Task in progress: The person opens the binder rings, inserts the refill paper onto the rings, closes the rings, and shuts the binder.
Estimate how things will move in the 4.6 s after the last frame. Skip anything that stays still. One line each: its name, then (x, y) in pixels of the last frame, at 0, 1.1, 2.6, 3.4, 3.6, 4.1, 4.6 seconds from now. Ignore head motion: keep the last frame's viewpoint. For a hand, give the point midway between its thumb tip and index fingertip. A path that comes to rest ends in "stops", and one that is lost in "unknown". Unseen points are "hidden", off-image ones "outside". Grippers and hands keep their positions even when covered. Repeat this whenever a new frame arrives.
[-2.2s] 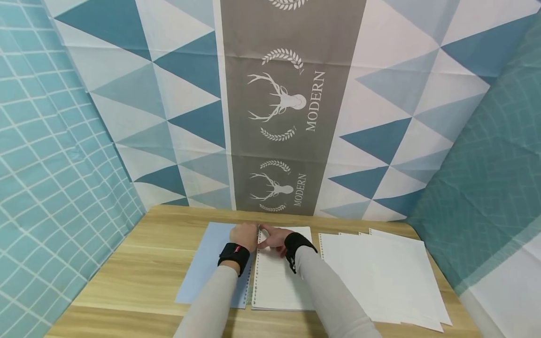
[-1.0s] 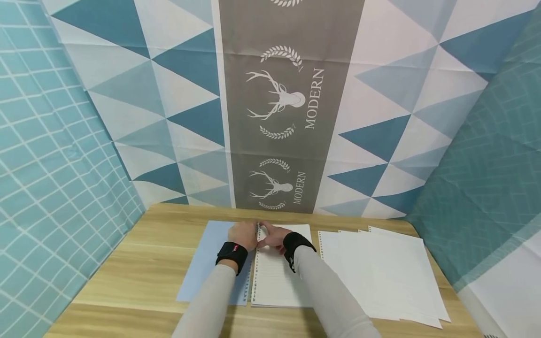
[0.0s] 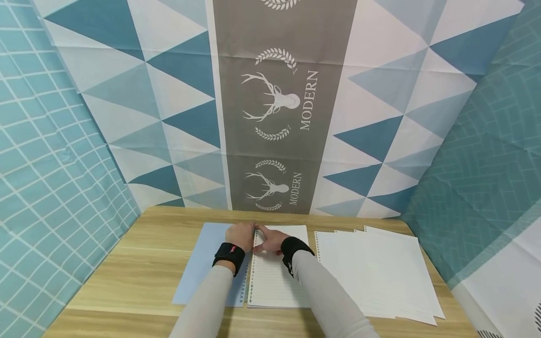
left hand: (246, 234) (247, 243) (241, 270) (242, 276) stops
right hand: (248, 240) (255, 278) (267, 303) (260, 307) stops

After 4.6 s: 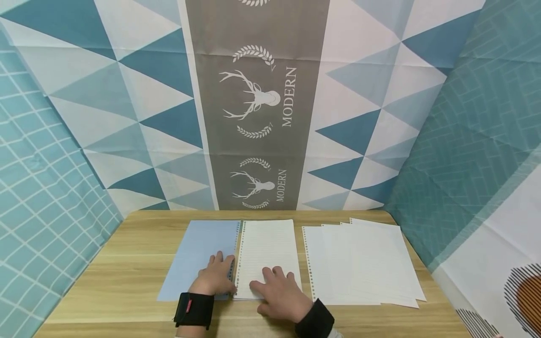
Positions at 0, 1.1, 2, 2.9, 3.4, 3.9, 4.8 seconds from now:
right hand: (250, 304) (249, 305) (249, 305) (250, 304) (258, 290) (267, 275) (293, 239)

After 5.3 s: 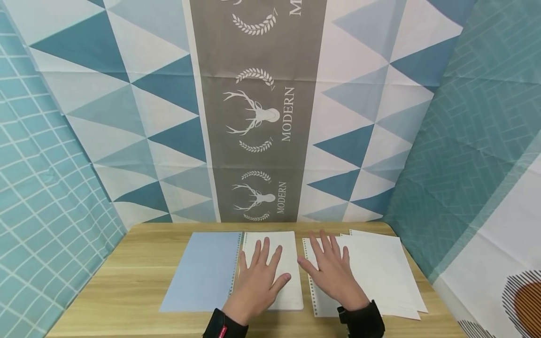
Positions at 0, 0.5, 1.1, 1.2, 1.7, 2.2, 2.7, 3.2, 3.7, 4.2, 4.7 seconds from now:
white punched refill sheet: (384, 269) (384, 269) (384, 269) (384, 269) (384, 269) (383, 269) (385, 269) (382, 265) (382, 266) (380, 253) (378, 236)
left hand: (281, 261) (291, 267) (319, 292) (325, 301) outside outside outside outside outside outside (325, 306)
right hand: (301, 246) (325, 239) (370, 244) (380, 247) (411, 285) (413, 299) (412, 301) (410, 281) (406, 283) (406, 268) (406, 258)

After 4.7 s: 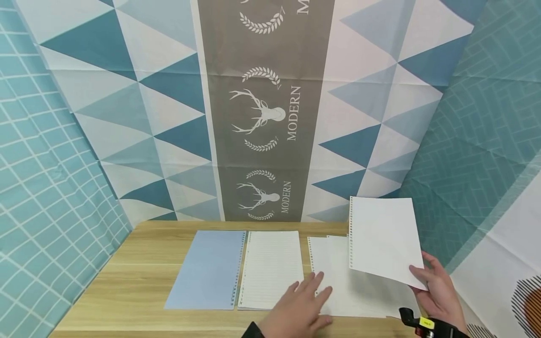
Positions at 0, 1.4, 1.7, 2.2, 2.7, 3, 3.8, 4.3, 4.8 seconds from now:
white punched refill sheet: (385, 237) (361, 226) (357, 226) (341, 226) (329, 230) (323, 231) (303, 236) (287, 243) (272, 258)
left hand: (330, 307) (262, 247) (254, 244) (248, 243) (246, 243) (244, 243) (234, 239) (223, 237) (223, 237)
right hand: (412, 260) (387, 245) (382, 245) (369, 245) (348, 245) (342, 246) (320, 248) (303, 255) (286, 265)

